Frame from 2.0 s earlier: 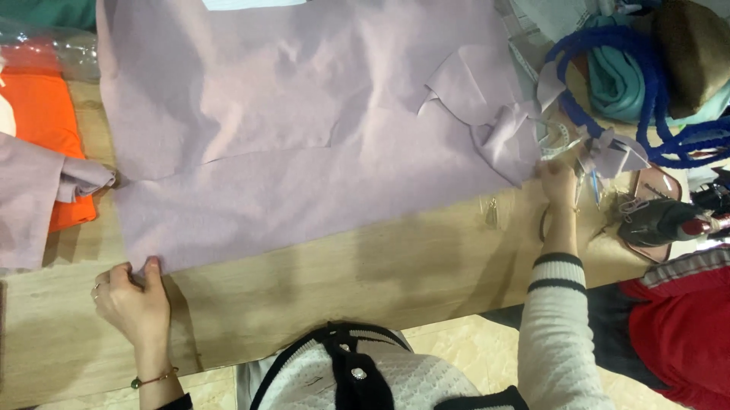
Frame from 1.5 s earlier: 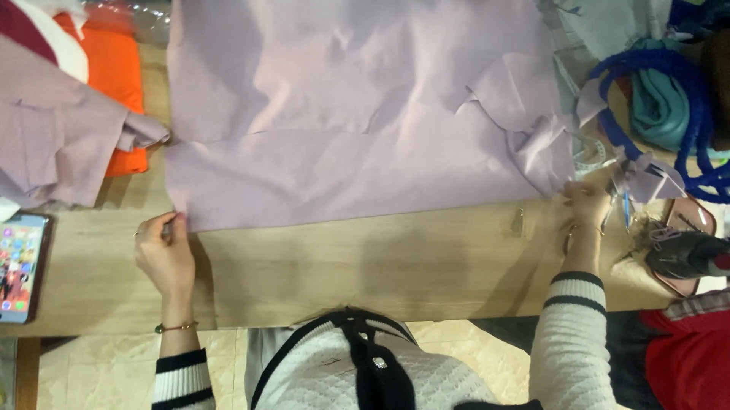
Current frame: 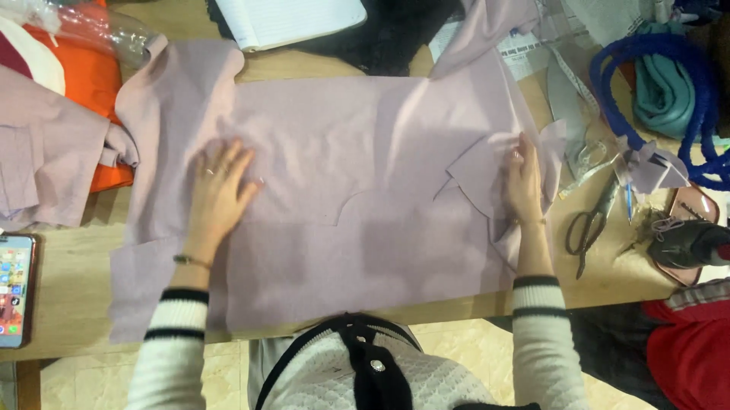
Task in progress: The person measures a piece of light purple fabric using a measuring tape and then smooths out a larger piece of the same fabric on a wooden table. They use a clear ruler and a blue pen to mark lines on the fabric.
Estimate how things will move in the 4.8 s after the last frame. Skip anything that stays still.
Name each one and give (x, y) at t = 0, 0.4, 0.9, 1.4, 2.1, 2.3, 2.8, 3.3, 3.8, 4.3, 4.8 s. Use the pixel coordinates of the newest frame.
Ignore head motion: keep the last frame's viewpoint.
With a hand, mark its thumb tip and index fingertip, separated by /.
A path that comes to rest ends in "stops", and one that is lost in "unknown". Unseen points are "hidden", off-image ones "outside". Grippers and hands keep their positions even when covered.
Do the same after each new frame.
large light purple fabric piece: (336, 199) (344, 185) (343, 186) (333, 192) (327, 188) (334, 178) (340, 222) (325, 227) (332, 231) (341, 218) (361, 219)
left hand: (256, 182)/(249, 154) (160, 97)/(142, 79) (143, 48)/(171, 14) (113, 4)/outside (186, 70)/(158, 38) (156, 102)/(146, 77) (141, 238)/(155, 211) (100, 224)/(103, 202) (132, 245)/(128, 229) (245, 202)/(232, 170) (243, 135)/(238, 104)
right hand: (516, 157)/(522, 138) (556, 149)/(563, 131) (487, 125)/(486, 111) (528, 122)/(522, 116) (501, 47)/(502, 44) (552, 65)/(550, 61) (534, 196)/(533, 193) (550, 190)/(552, 191) (555, 198)/(543, 194) (540, 169)/(548, 172) (541, 118)/(550, 112)

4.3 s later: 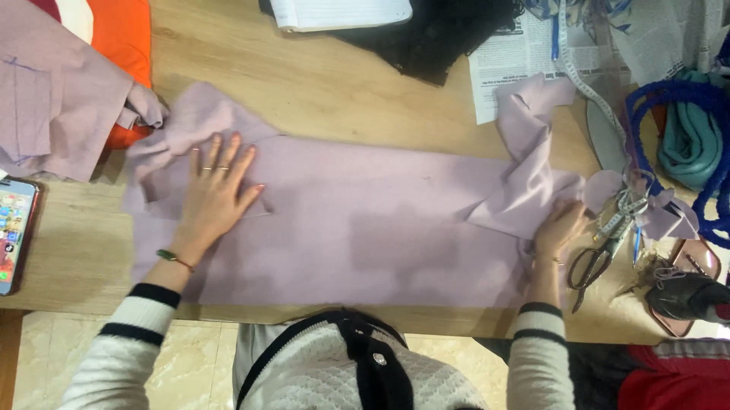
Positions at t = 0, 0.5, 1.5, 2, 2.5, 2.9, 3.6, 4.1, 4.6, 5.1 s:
large light purple fabric piece: (354, 216) (376, 222) (370, 220) (381, 214) (375, 210) (379, 215) (392, 212) (372, 209) (379, 210) (381, 215)
left hand: (263, 186)/(256, 151) (271, 117)/(273, 84) (237, 208)/(241, 191) (289, 191)/(283, 163) (258, 150)/(237, 115) (286, 192)/(268, 156) (208, 222)/(178, 203) (167, 238)/(141, 235) (177, 244)/(167, 256) (157, 265)/(150, 256)
right hand: (558, 199)/(566, 204) (575, 150)/(583, 146) (476, 224)/(471, 204) (465, 201)/(489, 178) (419, 226)/(425, 208) (548, 277)/(563, 269) (635, 229)/(645, 214) (562, 271)/(567, 270) (576, 274)/(594, 273) (602, 287)/(615, 290)

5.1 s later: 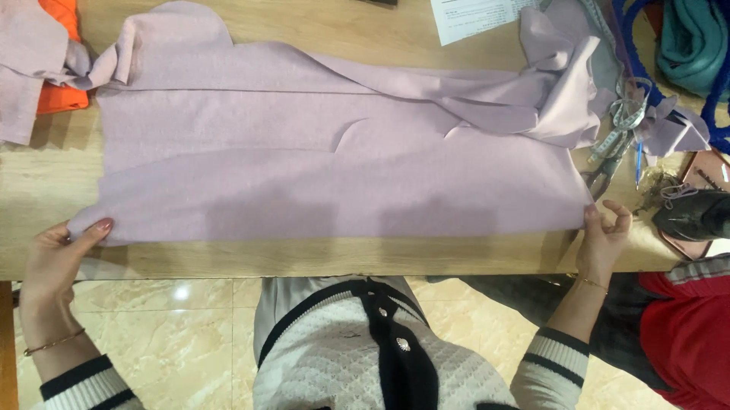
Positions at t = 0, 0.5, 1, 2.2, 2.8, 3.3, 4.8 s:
large light purple fabric piece: (336, 150) (335, 158) (337, 162) (380, 104) (355, 115) (347, 131) (335, 137)
left hand: (110, 224)/(105, 218) (109, 217)/(85, 213) (413, 134)/(426, 113) outside (455, 106)/(462, 61) (181, 196)/(147, 169) (48, 239)/(37, 223)
right hand: (592, 206)/(606, 207) (565, 208)/(577, 200) (569, 83)/(584, 83) (724, 24)/outside (633, 12)/outside (563, 195)/(576, 183) (593, 225)/(607, 230)

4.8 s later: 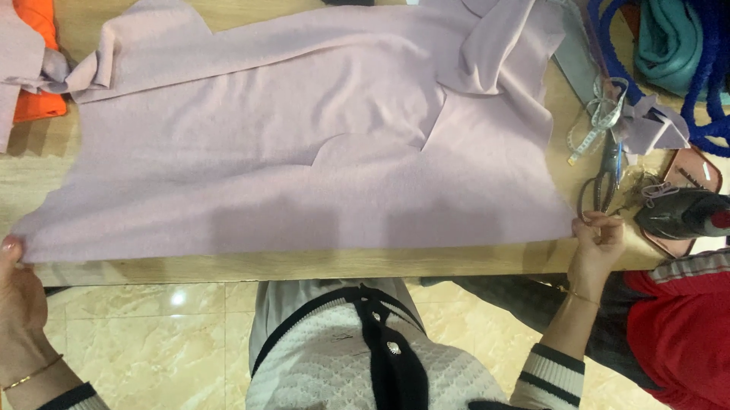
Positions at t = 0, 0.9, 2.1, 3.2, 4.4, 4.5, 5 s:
large light purple fabric piece: (314, 137) (320, 141) (314, 144) (318, 142) (326, 146) (326, 146) (316, 142)
left hand: (26, 241)/(15, 226) (274, 197)/(273, 180) (475, 223)/(478, 179) (107, 183)/(103, 186) unknown
right hand: (574, 222)/(587, 227) (551, 175)/(554, 169) (552, 91)/(563, 78) (449, 201)/(469, 176) (574, 233)/(588, 220) (572, 222)/(579, 210) (532, 157)/(538, 145)

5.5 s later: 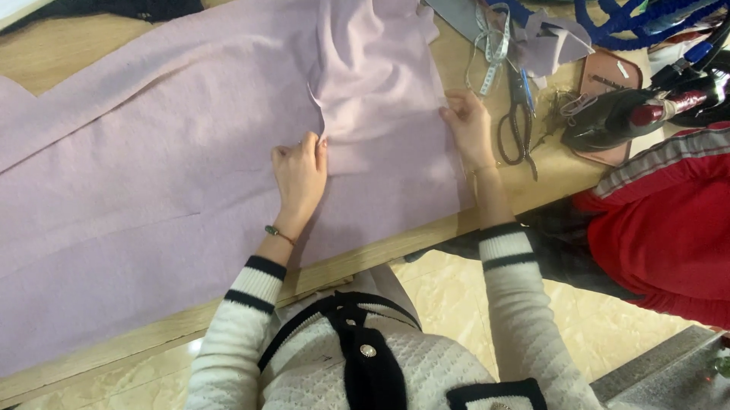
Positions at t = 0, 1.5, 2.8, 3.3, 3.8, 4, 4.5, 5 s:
left hand: (326, 145)/(318, 149) (248, 252)/(237, 260) outside outside outside outside outside outside
right hand: (442, 109)/(448, 92) (459, 190)/(466, 172) (457, 193)/(460, 179) (474, 184)/(479, 170) (460, 189)/(467, 175) (456, 176)/(464, 164) (272, 187)/(270, 172) (275, 170)/(282, 171)

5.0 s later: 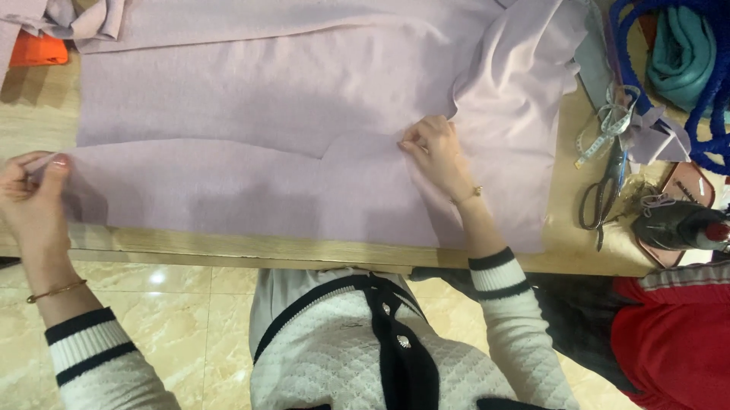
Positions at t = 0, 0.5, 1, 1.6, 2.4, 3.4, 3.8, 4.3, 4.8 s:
large light purple fabric piece: (319, 125) (310, 121) (310, 121) (330, 123) (319, 121) (317, 142) (320, 137) stops
left hand: (65, 161)/(51, 159) (278, 165)/(269, 154) (442, 223)/(452, 192) (462, 217)/(472, 186) (125, 194)/(89, 169) (66, 213)/(40, 210) (81, 196)/(66, 200) (141, 182)/(102, 163) (131, 183)/(101, 151)
right hand: (401, 144)/(406, 148) (532, 135)/(542, 124) (544, 125)/(549, 125) (463, 200)/(476, 169) (519, 157)/(535, 130) (312, 248)/(304, 216) (286, 252)/(272, 231) (277, 253)/(262, 233) (337, 238)/(333, 213)

